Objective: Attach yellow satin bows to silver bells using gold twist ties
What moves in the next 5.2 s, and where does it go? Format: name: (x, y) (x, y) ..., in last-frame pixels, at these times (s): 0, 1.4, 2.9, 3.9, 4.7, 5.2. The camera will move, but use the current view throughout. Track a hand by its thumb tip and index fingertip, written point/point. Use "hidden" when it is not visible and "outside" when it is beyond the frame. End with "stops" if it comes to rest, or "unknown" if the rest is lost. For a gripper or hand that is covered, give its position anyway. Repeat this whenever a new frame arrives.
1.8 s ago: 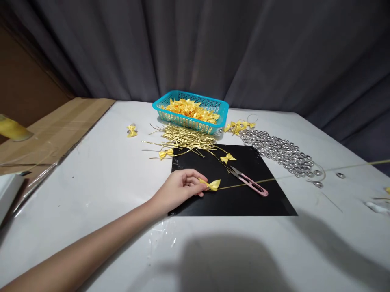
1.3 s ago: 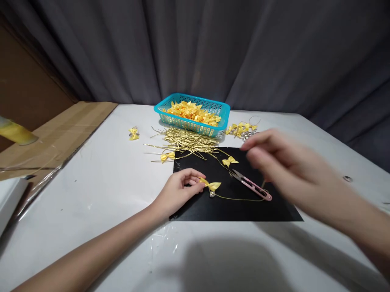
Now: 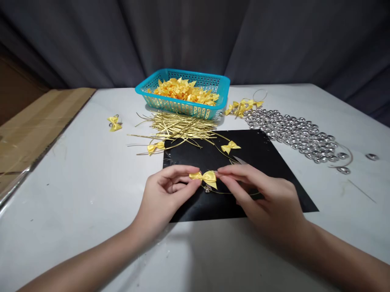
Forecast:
yellow satin bow: (204, 178) (209, 186) stops
needle with yellow thread: (225, 193) hidden hidden (255, 185) stops
left hand: (204, 182)/(200, 173) (208, 187)/(206, 179) (210, 193)/(209, 177) (208, 185)/(208, 178) stops
right hand: (226, 180)/(219, 174) (233, 186)/(220, 191) (235, 190)/(225, 197) (233, 194)/(221, 199) stops

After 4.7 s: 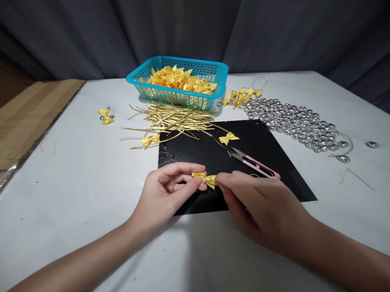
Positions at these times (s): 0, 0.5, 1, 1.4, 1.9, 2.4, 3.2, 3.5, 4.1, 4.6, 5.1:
yellow satin bow: (205, 179) (205, 179) (203, 176) (202, 174) (203, 167) (202, 168) (197, 162) (203, 169) (203, 167) (208, 175) (209, 178)
needle with yellow thread: (253, 175) (254, 175) (254, 179) (251, 182) (253, 178) (252, 179) (251, 177) (248, 176) (247, 178) (208, 173) (219, 199)
left hand: (204, 177)/(206, 170) (205, 178)/(205, 171) (203, 177)/(201, 169) (202, 172)/(196, 172) (202, 171)/(199, 170) (202, 172)/(199, 172) (197, 166)/(197, 164) (199, 168)/(200, 169) (200, 170)/(202, 170) (203, 177)/(207, 177) (206, 175)/(208, 175)
right hand: (232, 188)/(220, 193) (231, 188)/(219, 190) (225, 193)/(215, 200) (216, 194)/(205, 194) (219, 182)/(210, 179) (219, 184)/(210, 179) (213, 184)/(208, 187) (209, 190)/(207, 188) (218, 189)/(213, 201) (213, 182)/(213, 188) (209, 167)/(207, 174)

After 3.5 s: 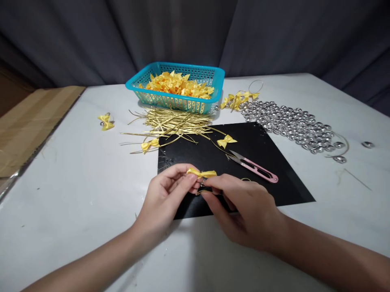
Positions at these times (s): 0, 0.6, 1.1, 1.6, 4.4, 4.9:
yellow satin bow: (201, 174) (201, 171) (206, 179) (207, 182) (209, 178) (205, 174)
needle with yellow thread: (245, 179) (244, 181) (206, 177) (217, 203) hidden hidden
left hand: (197, 172)/(199, 173) (198, 174)/(200, 174) (201, 181)/(205, 181) (205, 179)/(206, 179) (198, 183)/(207, 183) (201, 180)/(204, 179)
right hand: (208, 194)/(206, 192) (216, 193)/(211, 204) (211, 186)/(211, 192) (207, 171)/(205, 178) unknown

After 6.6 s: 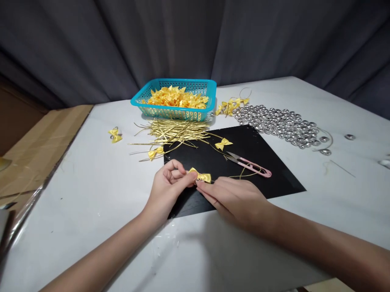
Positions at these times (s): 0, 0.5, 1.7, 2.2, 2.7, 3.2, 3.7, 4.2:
needle with yellow thread: (243, 174) (257, 172) (245, 171) (240, 171) (232, 170) (272, 178) (272, 176) (267, 178)
left hand: (199, 172)/(183, 175) (197, 171)/(184, 171) (195, 170)/(195, 172) (197, 172)/(196, 174) (200, 172)/(197, 180) (196, 172)/(196, 184) (206, 176)/(203, 178) (201, 171)/(199, 175)
right hand: (207, 189)/(198, 186) (199, 185)/(198, 172) (274, 144)/(274, 130) unknown

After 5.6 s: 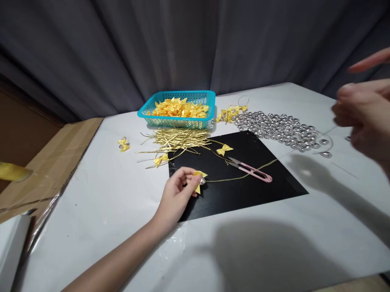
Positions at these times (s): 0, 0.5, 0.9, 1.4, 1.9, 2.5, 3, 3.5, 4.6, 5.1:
yellow satin bow: (199, 179) (211, 193) (208, 190) (205, 187) (209, 192) (207, 192) (205, 187) (211, 196) (204, 188) (203, 183)
small silver bell: (202, 182) (214, 198) (211, 196) (208, 191) (213, 193) (211, 191) (212, 194) (214, 198) (206, 193) hidden
needle with yellow thread: (268, 164) (283, 179) (296, 192) (288, 190) (266, 202) (244, 214) (245, 198) (285, 166) (272, 164) (272, 164)
gold twist tie: hidden hidden hidden hidden hidden hidden hidden hidden (209, 142) (219, 196)
left hand: (203, 175)/(199, 177) (215, 191)/(213, 192) (209, 183)/(209, 189) (207, 179)/(206, 185) (209, 183)/(210, 187) (208, 182)/(207, 186) (204, 178)/(204, 182) (211, 187)/(211, 192) (206, 182)/(211, 185) (214, 185)/(228, 195)

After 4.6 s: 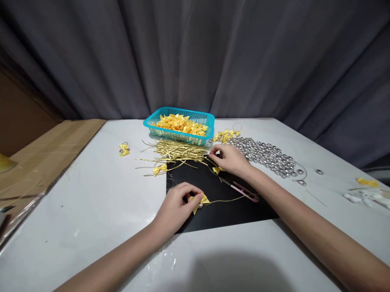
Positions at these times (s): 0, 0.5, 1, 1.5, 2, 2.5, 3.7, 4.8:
gold twist tie: (206, 158) (215, 208) (215, 225) (220, 224) (219, 220) (219, 222) (205, 212) (205, 210)
left hand: (202, 195)/(205, 198) (212, 197)/(222, 208) (212, 201)/(207, 192) (217, 204)/(215, 215) (218, 216)/(217, 228) (216, 217)/(215, 228) (213, 210)/(209, 223) (207, 198)/(207, 196)
right hand: (211, 155)/(212, 157) (228, 226)/(214, 226) (231, 274)/(219, 284) (226, 212)/(223, 213) (220, 223)/(219, 215) (218, 226)/(220, 220) (212, 212)/(214, 217) (209, 199)/(208, 204)

